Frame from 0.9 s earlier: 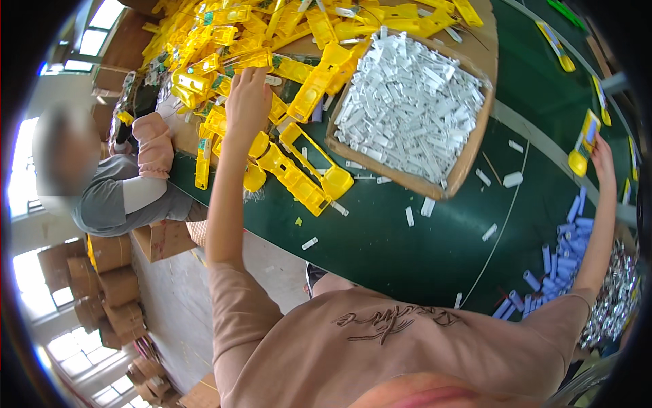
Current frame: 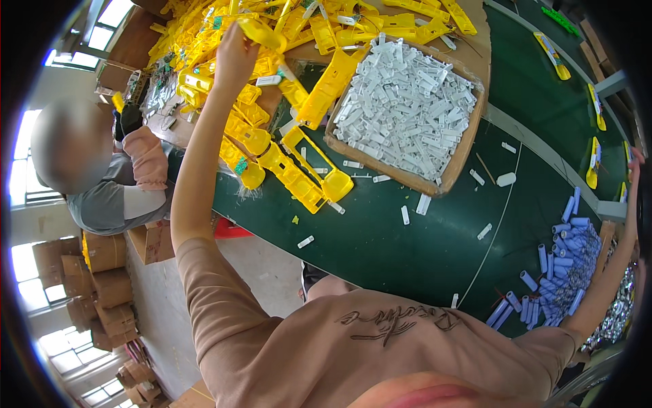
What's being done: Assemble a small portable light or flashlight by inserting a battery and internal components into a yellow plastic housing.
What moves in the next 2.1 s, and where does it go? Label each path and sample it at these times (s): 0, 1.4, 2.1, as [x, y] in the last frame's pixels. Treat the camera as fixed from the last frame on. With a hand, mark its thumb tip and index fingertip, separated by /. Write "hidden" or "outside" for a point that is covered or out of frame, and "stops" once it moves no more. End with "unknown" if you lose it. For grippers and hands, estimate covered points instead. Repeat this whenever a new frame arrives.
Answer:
yellow housing with circuit board: [262, 34] [198, 184] [357, 232]
pale blue battery with red wire: hidden [425, 301] [413, 227]
left hand: [263, 40]/[260, 30] [220, 217]/[218, 172] [352, 251]/[349, 211]
right hand: [632, 161]/[630, 150] [423, 311]/[379, 222] [419, 201]/[409, 230]

